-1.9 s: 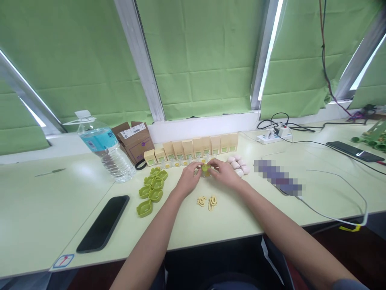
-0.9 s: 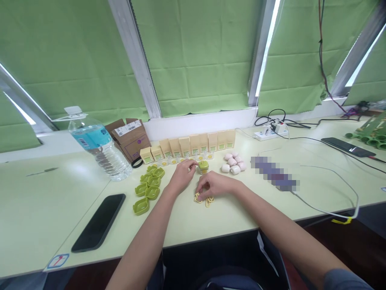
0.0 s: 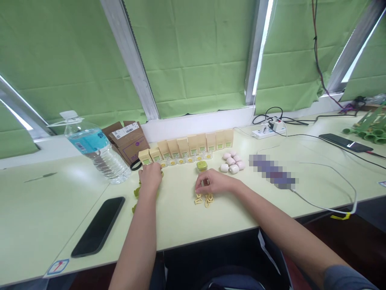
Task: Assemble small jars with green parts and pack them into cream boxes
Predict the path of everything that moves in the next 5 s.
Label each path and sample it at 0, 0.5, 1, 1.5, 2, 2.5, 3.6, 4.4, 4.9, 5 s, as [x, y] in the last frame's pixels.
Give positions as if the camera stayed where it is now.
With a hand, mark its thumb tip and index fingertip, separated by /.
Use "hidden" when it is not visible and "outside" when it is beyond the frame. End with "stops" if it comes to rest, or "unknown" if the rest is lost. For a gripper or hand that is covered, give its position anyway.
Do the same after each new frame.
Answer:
green square plastic base: [162, 173] [162, 171] [181, 162] [192, 163] [195, 166] [197, 165] [199, 166] [200, 166] [200, 163] [200, 162]
small yellow plastic clip: [197, 192] [196, 191] [196, 183] [199, 167] [197, 167] [199, 164] hidden hidden hidden hidden
left hand: [159, 172]/[161, 171] [158, 167]/[162, 169] [177, 159]/[180, 158] [191, 157]/[192, 158] [198, 160]/[200, 161] [196, 162]/[198, 157] [198, 162]/[201, 157] [201, 164]/[204, 159] stops
right hand: [196, 195]/[197, 193] [196, 192]/[197, 191] [196, 180]/[198, 181] [199, 168]/[198, 166] [198, 168]/[199, 168] [202, 165]/[197, 164] [201, 166]/[200, 164] [204, 167]/[203, 172] [202, 165]/[199, 167] [204, 164]/[199, 165]

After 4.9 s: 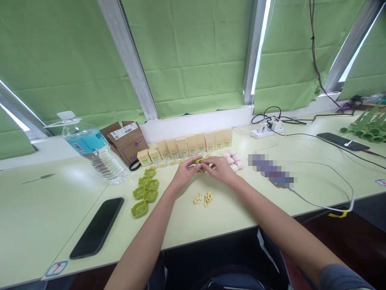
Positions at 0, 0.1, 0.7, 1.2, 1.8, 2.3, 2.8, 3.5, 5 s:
right hand: [201, 165]/[198, 167] [203, 164]/[198, 165] [201, 164]/[198, 157] [202, 166]/[199, 158] [203, 167]/[200, 161] [203, 167]/[200, 161] [203, 166]/[201, 161] [203, 167]/[200, 160] [215, 165]/[221, 162]

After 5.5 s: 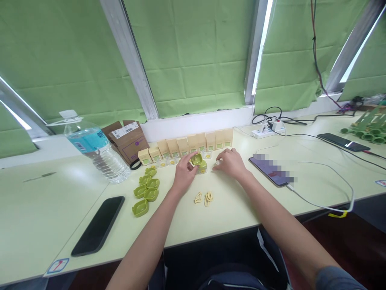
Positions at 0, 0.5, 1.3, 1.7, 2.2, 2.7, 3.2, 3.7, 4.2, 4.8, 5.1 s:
pale pink egg-shaped piece: [220, 164] [208, 158] [204, 162] [204, 162] [203, 162] [203, 162] [203, 160] [202, 162] stops
left hand: [197, 166]/[198, 153] [197, 167]/[200, 154] [203, 168]/[202, 156] [203, 168]/[201, 157] [203, 169]/[202, 157] [203, 168]/[202, 157] [199, 160]/[201, 154] [199, 161]/[201, 158] [201, 161]/[201, 159] stops
right hand: [214, 169]/[217, 161] [205, 163]/[205, 155] [203, 160]/[207, 158] [203, 161]/[204, 159] [202, 162]/[203, 160] [202, 164]/[201, 159] [202, 165]/[201, 155] [201, 166]/[200, 157] [201, 165]/[200, 159] [202, 166]/[201, 162] [202, 165]/[201, 163]

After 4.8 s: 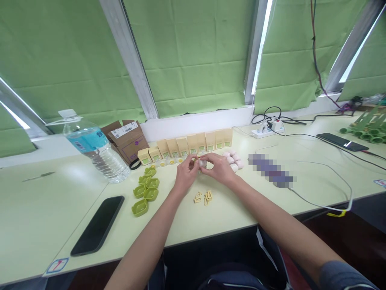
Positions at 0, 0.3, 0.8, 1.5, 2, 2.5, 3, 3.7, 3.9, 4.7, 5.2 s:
pale pink egg-shaped piece: [201, 164] [201, 164] [202, 164] [200, 163] [203, 159] [201, 160] [195, 158] stops
left hand: [199, 161]/[199, 161] [198, 163]/[199, 161] [199, 163]/[201, 161] [199, 161]/[199, 160] [204, 169]/[203, 154] [201, 167]/[199, 157] [197, 164]/[193, 155] stops
right hand: [202, 166]/[200, 161] [201, 165]/[200, 163] [202, 165]/[203, 164] [199, 165]/[197, 163] [203, 160]/[202, 156] [208, 155]/[203, 156] [214, 158]/[210, 151] [212, 162]/[214, 161] [212, 159]/[213, 158] [206, 163]/[202, 152] [203, 165]/[200, 149]

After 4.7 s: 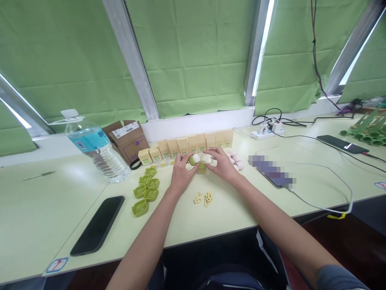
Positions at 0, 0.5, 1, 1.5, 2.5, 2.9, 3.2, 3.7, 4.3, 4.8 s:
green square plastic base: [192, 161] [192, 161] [195, 162] [198, 161] [201, 162] [202, 164] [201, 163] [200, 162] [188, 162] [189, 165]
small yellow plastic clip: hidden hidden hidden hidden hidden hidden hidden [199, 154] [191, 159] [190, 163]
pale pink egg-shaped piece: [196, 158] [196, 158] [200, 160] [201, 160] [202, 161] [203, 163] [202, 162] hidden hidden hidden
clear plastic cover with yellow sticker: [207, 159] [205, 158] [203, 159] [203, 160] [202, 161] [203, 163] [202, 163] [200, 166] [189, 167] [190, 170]
left hand: [197, 164]/[195, 153] [196, 164]/[194, 153] [196, 166]/[199, 155] [196, 166]/[198, 150] [203, 168]/[202, 156] [202, 169]/[201, 158] [201, 169]/[200, 157] [200, 165]/[198, 158] [192, 161]/[190, 159] [192, 167]/[191, 165]
right hand: [207, 163]/[202, 152] [203, 166]/[201, 150] [202, 164]/[201, 153] [203, 163]/[202, 151] [202, 170]/[203, 156] [202, 170]/[202, 157] [204, 170]/[202, 157] [201, 170]/[200, 158] [199, 174]/[198, 158] [203, 173]/[202, 160]

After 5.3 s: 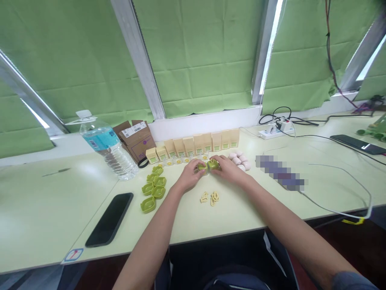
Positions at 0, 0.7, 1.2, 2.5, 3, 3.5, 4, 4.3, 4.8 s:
small clear jar with green base: [213, 165] [212, 164] [213, 163] [214, 163] [214, 163] [212, 164] [212, 161] [219, 149] [220, 150]
cream box with green label: [170, 148] [170, 148] [171, 147] [203, 157] [205, 155] [198, 154] [200, 158] [205, 161] [214, 168]
left hand: [204, 171]/[205, 167] [175, 144]/[176, 142] [168, 144]/[167, 140] [191, 147]/[188, 144] [195, 148]/[190, 143] [195, 150]/[194, 147] [190, 153]/[196, 150] [198, 157]/[200, 147] [206, 167]/[205, 155]
right hand: [212, 171]/[209, 161] [208, 168]/[208, 156] [209, 167]/[208, 157] [210, 168]/[203, 150] [206, 170]/[205, 149] [208, 170]/[206, 151] [212, 166]/[210, 157] [215, 152]/[217, 141] [213, 155]/[214, 149]

